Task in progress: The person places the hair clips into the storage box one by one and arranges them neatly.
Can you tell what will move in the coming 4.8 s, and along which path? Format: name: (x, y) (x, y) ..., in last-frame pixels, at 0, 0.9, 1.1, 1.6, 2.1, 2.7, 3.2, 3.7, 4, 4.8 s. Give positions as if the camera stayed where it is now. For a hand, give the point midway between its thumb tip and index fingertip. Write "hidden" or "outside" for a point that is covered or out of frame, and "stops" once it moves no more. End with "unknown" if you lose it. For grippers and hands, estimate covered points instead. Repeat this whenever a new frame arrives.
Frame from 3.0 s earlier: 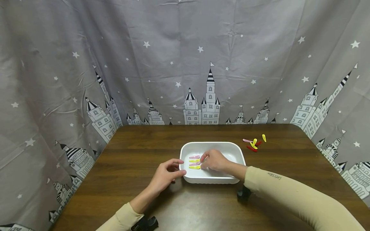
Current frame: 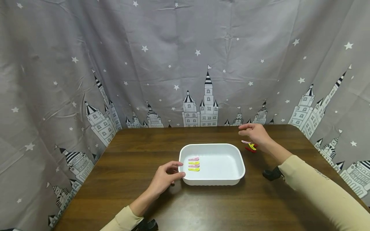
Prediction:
right hand: (231, 130) (252, 135) (256, 135) (258, 139) (260, 141) (257, 139) (257, 139) (258, 141) stops

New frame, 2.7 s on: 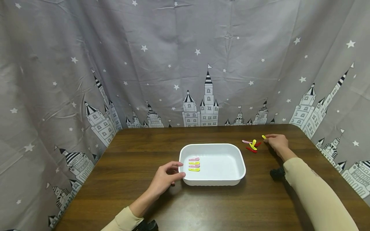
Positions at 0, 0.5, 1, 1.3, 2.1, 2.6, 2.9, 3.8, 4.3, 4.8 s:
yellow hair clip: (264, 137) (265, 138) (265, 138) (265, 139) (265, 139) (265, 140) (265, 139) (264, 136) (259, 134) (253, 135)
right hand: (258, 139) (258, 139) (259, 141) (259, 142) (260, 142) (260, 142) (261, 142) (260, 138) (256, 137) (250, 137)

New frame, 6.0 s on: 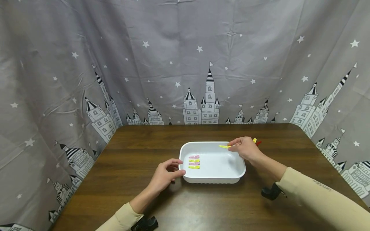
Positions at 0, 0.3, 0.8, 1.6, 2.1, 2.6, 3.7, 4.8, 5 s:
yellow hair clip: (224, 146) (217, 151) (208, 156) (199, 162) (197, 166) (195, 169) (194, 171) stops
right hand: (221, 147) (214, 151) (204, 156) (196, 164) (194, 166) (192, 169) (191, 171) (191, 169) (192, 164)

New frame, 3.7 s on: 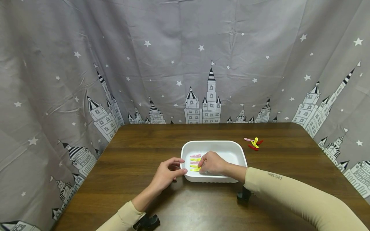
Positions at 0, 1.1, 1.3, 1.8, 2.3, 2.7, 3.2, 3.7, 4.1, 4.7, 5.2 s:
right hand: (193, 170) (192, 168) (193, 163) (204, 147) (224, 135) (238, 132) (250, 132) (255, 137) (255, 140) (255, 139) (254, 142)

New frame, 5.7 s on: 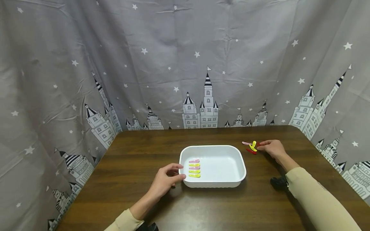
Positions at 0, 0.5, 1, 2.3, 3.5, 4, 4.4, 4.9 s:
red hair clip: (258, 146) (258, 145) (259, 145) (261, 143) (251, 139) (238, 139) (230, 140) (220, 144)
right hand: (251, 146) (253, 146) (254, 147) (259, 145) (247, 139) (235, 139) (226, 141) (216, 145)

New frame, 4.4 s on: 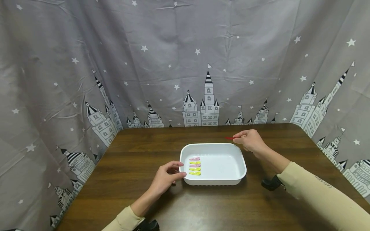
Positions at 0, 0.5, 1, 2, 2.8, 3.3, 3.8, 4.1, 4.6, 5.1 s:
red hair clip: (230, 138) (220, 142) (212, 146) (206, 158) stops
right hand: (226, 139) (217, 143) (208, 146) (203, 158) (203, 159) (203, 159) (203, 159) (203, 160) (205, 157) (210, 150)

